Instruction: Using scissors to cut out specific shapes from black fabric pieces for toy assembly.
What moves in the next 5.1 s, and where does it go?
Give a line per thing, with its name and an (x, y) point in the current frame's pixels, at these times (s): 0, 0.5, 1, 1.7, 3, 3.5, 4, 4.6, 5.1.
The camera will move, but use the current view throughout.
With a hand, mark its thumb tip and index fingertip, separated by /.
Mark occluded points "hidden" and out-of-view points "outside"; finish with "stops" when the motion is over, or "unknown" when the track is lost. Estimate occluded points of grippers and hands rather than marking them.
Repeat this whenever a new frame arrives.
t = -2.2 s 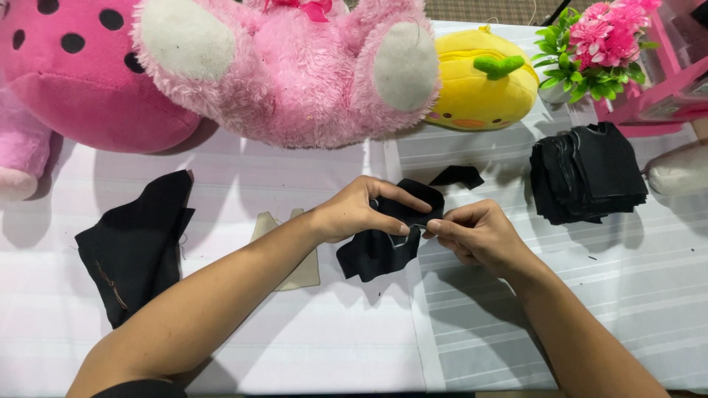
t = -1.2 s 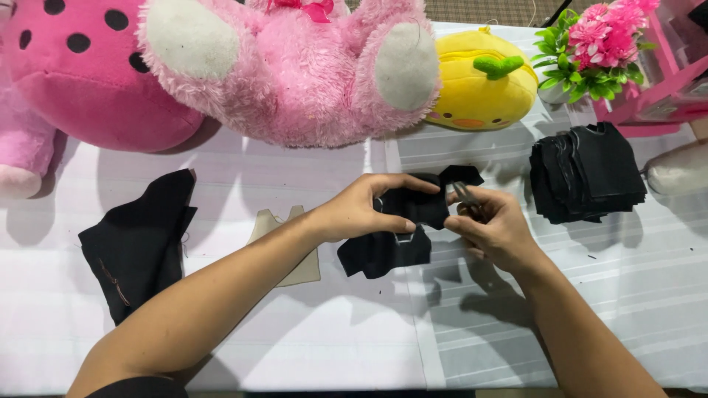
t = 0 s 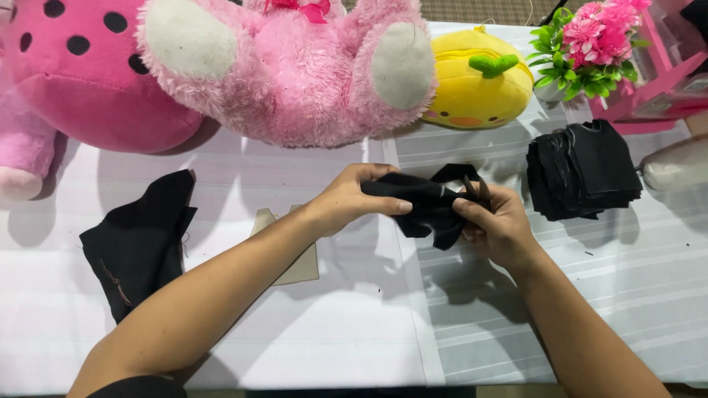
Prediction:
black fabric piece with chalk outline: (426, 203) (441, 182) (434, 202) (437, 181) (405, 176) stops
small black thread snips: (477, 196) (501, 181) (481, 192) (485, 184) (432, 225) (434, 228) (437, 217) stops
left hand: (410, 208)/(411, 186) (408, 199)/(404, 134) (418, 189)/(439, 161) (411, 191)/(425, 179) (398, 194)/(406, 177) (408, 196)/(414, 175) (411, 203)/(416, 180) (416, 202)/(417, 177) (411, 203)/(410, 179)
right hand: (458, 203)/(460, 211) (484, 176)/(473, 190) (452, 199)/(451, 197) (468, 178)/(474, 164) (440, 203)/(415, 204) (437, 204)/(413, 207) (443, 198)/(424, 220) (437, 198)/(434, 222) (438, 200)/(419, 215)

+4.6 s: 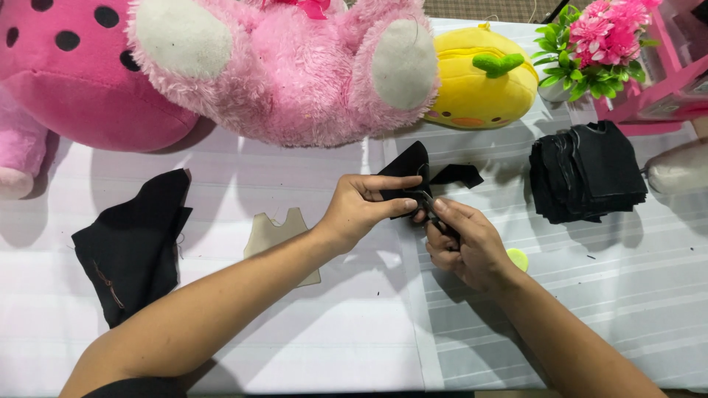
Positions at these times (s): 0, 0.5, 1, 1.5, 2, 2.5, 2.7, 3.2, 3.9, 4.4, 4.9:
black fabric piece with chalk outline: (407, 172) (407, 172) (408, 172) (407, 171) (408, 173) (410, 180) (411, 181) (414, 182) stops
left hand: (417, 203)/(418, 177) (411, 204)/(411, 179) (409, 207)/(409, 181) (411, 202)/(413, 180) (412, 206)/(420, 179) (414, 218)/(424, 185) (413, 218)/(425, 187) (410, 218)/(421, 188) (406, 219)/(419, 188) (409, 227)/(425, 195) (412, 227)/(428, 193)
right hand: (438, 200)/(434, 224) (439, 201)/(420, 216) (440, 203)/(421, 217) (437, 205)/(420, 217) (434, 206)/(425, 224) (433, 208)/(443, 236) (429, 208)/(447, 236) (429, 208)/(452, 240) (428, 209)/(448, 241) (431, 217)/(439, 241) (430, 216)/(436, 239)

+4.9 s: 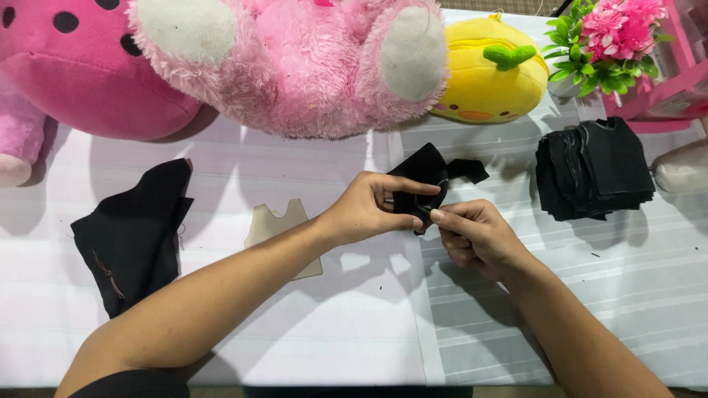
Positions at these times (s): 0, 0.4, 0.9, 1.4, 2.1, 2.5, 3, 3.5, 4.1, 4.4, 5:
black fabric piece with chalk outline: (420, 180) (421, 180) (421, 179) (421, 183) (432, 185) (434, 194) (422, 190) (411, 177) (409, 178) (413, 188) (420, 191)
small black thread snips: (431, 213) (433, 213) (433, 212) (437, 217) (479, 194) (474, 192) (468, 196) (451, 214) (441, 213) (438, 222) (464, 205)
left hand: (417, 221)/(435, 187) (415, 222)/(430, 187) (419, 221)/(432, 185) (418, 198)/(431, 176) (415, 207)/(431, 172) (427, 202)/(450, 178) (417, 188)/(438, 184) (416, 187)/(435, 180) (407, 186)/(421, 180) (394, 178)/(418, 174) (411, 213)/(434, 207)
right hand: (435, 211)/(441, 235) (438, 212)/(439, 232) (437, 210)/(445, 236) (440, 213)/(431, 232) (464, 188)/(456, 185) (461, 194)/(455, 189) (455, 193)/(458, 175) (429, 211)/(429, 208) (428, 215)/(425, 212) (426, 223)/(423, 219) (450, 203)/(441, 188)

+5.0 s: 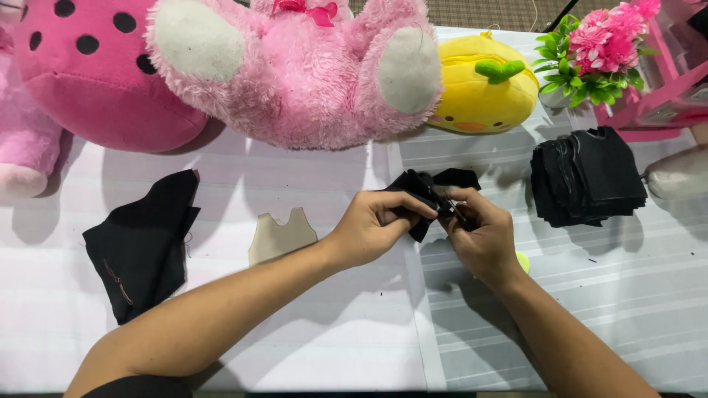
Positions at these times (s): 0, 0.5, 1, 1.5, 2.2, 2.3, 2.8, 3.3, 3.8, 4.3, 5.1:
black fabric piece with chalk outline: (418, 199) (413, 190) (410, 189) (412, 192) (413, 193) (413, 194) (414, 194) (414, 194) (415, 194) (415, 195) (427, 252)
small black thread snips: (460, 212) (455, 207) (450, 215) (439, 217) (436, 214) (436, 214) (433, 211) (432, 210) (432, 210) (464, 195) (467, 216)
left hand: (409, 220)/(431, 214) (406, 200)/(414, 176) (407, 195)/(414, 175) (414, 205)/(419, 179) (419, 211)/(424, 180) (419, 210)/(423, 180) (418, 210)/(422, 180) (420, 211)/(423, 178) (420, 212)/(425, 179) (424, 213)/(429, 178) (435, 224)/(440, 216)
right hand: (447, 210)/(438, 196) (460, 196)/(436, 198) (460, 204)/(426, 204) (441, 201)/(437, 233) (437, 204)/(444, 236) (438, 205)/(443, 235) (436, 205)/(440, 235) (435, 206)/(437, 232) (435, 207)/(432, 231) (446, 198)/(443, 207) (447, 227)/(449, 238)

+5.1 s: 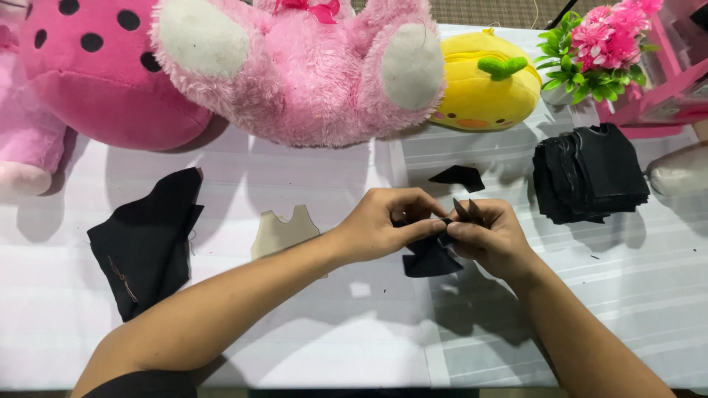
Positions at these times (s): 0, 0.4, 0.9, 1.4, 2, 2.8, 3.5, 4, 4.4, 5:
black fabric piece with chalk outline: (429, 250) (415, 242) (414, 227) (414, 235) (410, 239) (401, 240) (405, 248) (411, 245) (406, 253) (393, 256)
left hand: (438, 222)/(443, 214) (421, 201)/(426, 210) (421, 200)/(410, 203) (429, 218)/(428, 211) (417, 221)/(432, 208) (412, 208)/(421, 182) (422, 212)/(424, 202) (419, 207)/(423, 205) (426, 210)/(432, 210) (426, 212)/(428, 212)
right hand: (450, 225)/(452, 236) (441, 231)/(448, 238) (454, 203)/(451, 207) (457, 218)/(456, 216) (443, 204)/(445, 205) (440, 218)/(441, 211) (431, 231)/(432, 221) (439, 221)/(436, 203) (438, 233)/(430, 225) (431, 233)/(429, 224)

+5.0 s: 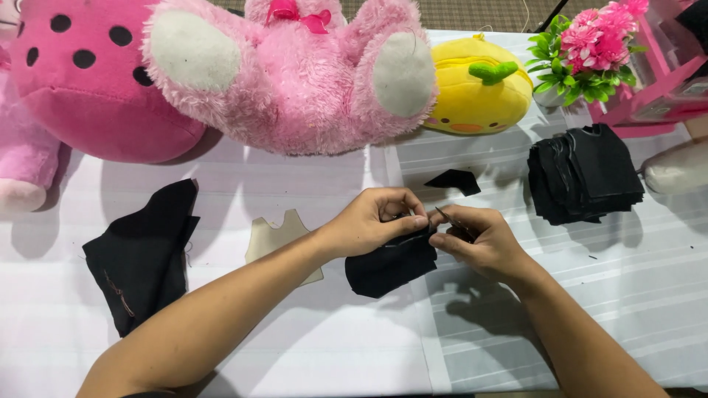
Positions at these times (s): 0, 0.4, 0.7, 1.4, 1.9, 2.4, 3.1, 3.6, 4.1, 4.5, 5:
black fabric piece with chalk outline: (392, 263) (409, 256) (402, 258) (403, 253) (404, 246) (406, 250) (407, 254) (405, 254) (406, 253) (405, 250) (400, 252)
small black thread snips: (457, 226) (466, 218) (457, 231) (457, 228) (456, 223) (459, 216) (458, 218) (455, 215) (458, 209) (462, 202) (451, 223)
left hand: (424, 218)/(425, 218) (424, 229)/(416, 229) (421, 230)/(409, 223) (420, 223)/(411, 215) (414, 203)/(412, 171) (424, 217)/(436, 215) (402, 215)/(425, 225) (407, 219)/(428, 213) (412, 215)/(426, 211) (406, 210)/(425, 210) (416, 229)/(427, 216)
right hand: (429, 239)/(427, 230) (441, 235)/(445, 240) (435, 254)/(435, 253) (438, 247)/(440, 250) (439, 243)/(436, 241) (438, 234)/(437, 233) (435, 238)/(433, 229) (434, 241)/(436, 232) (438, 227)/(435, 220) (445, 207)/(441, 207) (456, 219)/(438, 222)

